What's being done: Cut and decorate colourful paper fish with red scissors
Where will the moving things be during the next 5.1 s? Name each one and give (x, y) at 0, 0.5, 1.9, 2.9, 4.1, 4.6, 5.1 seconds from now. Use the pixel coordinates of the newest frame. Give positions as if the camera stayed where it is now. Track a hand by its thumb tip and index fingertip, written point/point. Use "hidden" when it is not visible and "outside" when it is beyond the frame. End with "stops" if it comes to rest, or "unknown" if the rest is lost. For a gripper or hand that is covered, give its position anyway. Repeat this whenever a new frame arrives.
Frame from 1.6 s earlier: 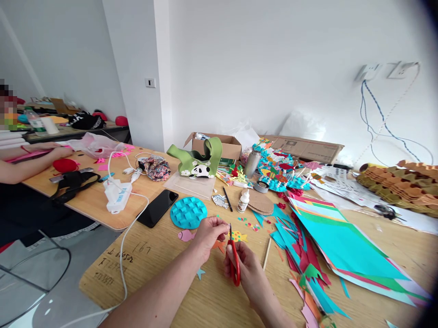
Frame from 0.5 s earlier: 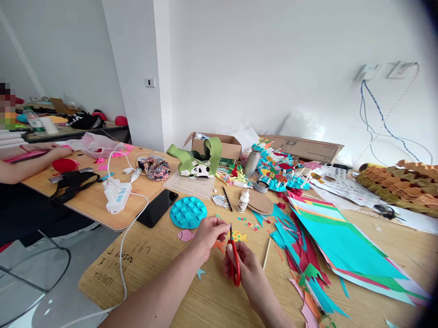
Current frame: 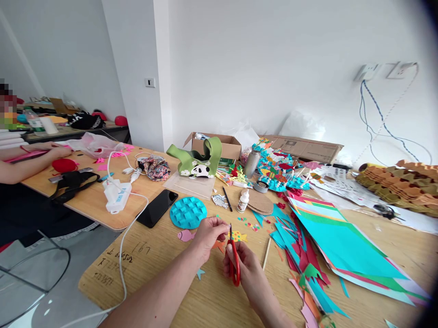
red scissors: (234, 253) (234, 253) (234, 254) (233, 254) (262, 250) (276, 261) (290, 262)
tiny paper scrap: (229, 232) (229, 232) (228, 233) (228, 232) (228, 229) (233, 236) (240, 242)
left hand: (230, 228)/(228, 229) (231, 228)/(228, 229) (229, 228)/(227, 229) (229, 228)/(227, 228) (229, 226)/(225, 229) (237, 235)/(232, 238) (244, 244)/(240, 244)
right hand: (230, 242)/(228, 253) (229, 241)/(228, 253) (231, 242)/(227, 254) (232, 244)/(228, 255) (265, 247)/(267, 252) (281, 253)/(282, 264) (239, 242)/(239, 251)

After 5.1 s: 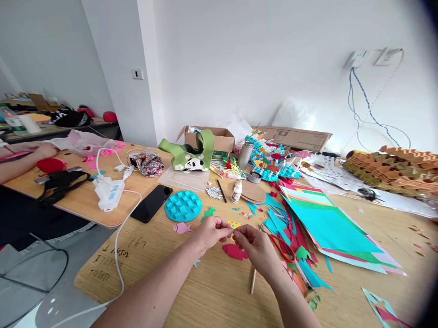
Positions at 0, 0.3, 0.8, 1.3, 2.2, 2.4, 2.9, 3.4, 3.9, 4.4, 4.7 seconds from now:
left hand: (236, 231)/(233, 233) (236, 234)/(231, 235) (235, 232)/(233, 234) (218, 233)/(224, 233) (217, 235)/(224, 235) stops
right hand: (232, 230)/(232, 239) (234, 232)/(235, 239) (234, 232)/(236, 239) (242, 229)/(246, 237) (232, 224)/(234, 230) (232, 224)/(235, 230) (232, 225)/(234, 231) (232, 226)/(233, 230) (233, 225)/(233, 228) (234, 222)/(234, 220) (233, 224)/(232, 220)

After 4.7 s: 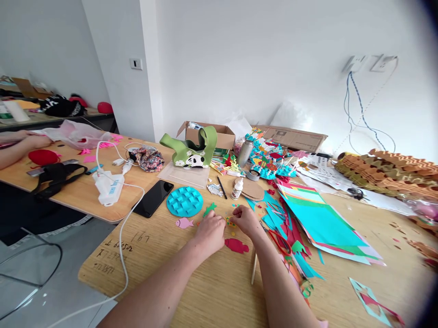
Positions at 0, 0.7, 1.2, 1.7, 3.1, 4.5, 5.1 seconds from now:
yellow spotted paper fish: (231, 222) (231, 222) (231, 222) (231, 222) (231, 222) (232, 218) (227, 208)
left hand: (219, 232)/(225, 231) (220, 232)/(225, 230) (220, 232)/(225, 232) (219, 232)/(225, 231) (218, 230)/(226, 228) (219, 232)/(228, 228) (218, 206)/(220, 205)
right hand: (234, 220)/(234, 216) (234, 218)/(234, 215) (234, 220)/(232, 217) (233, 220)/(232, 216) (243, 214)/(242, 218) (238, 208)/(241, 215) (236, 204)/(239, 201)

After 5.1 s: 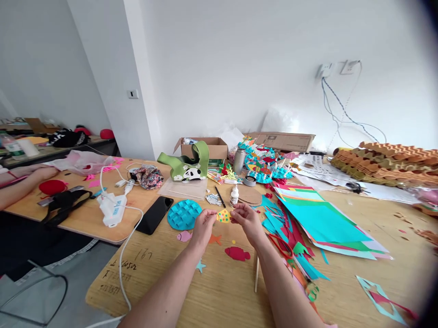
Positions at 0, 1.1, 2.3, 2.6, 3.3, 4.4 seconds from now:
left hand: (215, 216)/(218, 214) (221, 219)/(218, 223) (223, 221)/(221, 226) (222, 222)/(219, 228) (222, 219)/(220, 223) (222, 216)/(220, 223)
right hand: (230, 211)/(234, 208) (228, 214)/(230, 210) (225, 217)/(226, 211) (223, 219)/(224, 212) (221, 223)/(222, 213) (226, 218)/(227, 206)

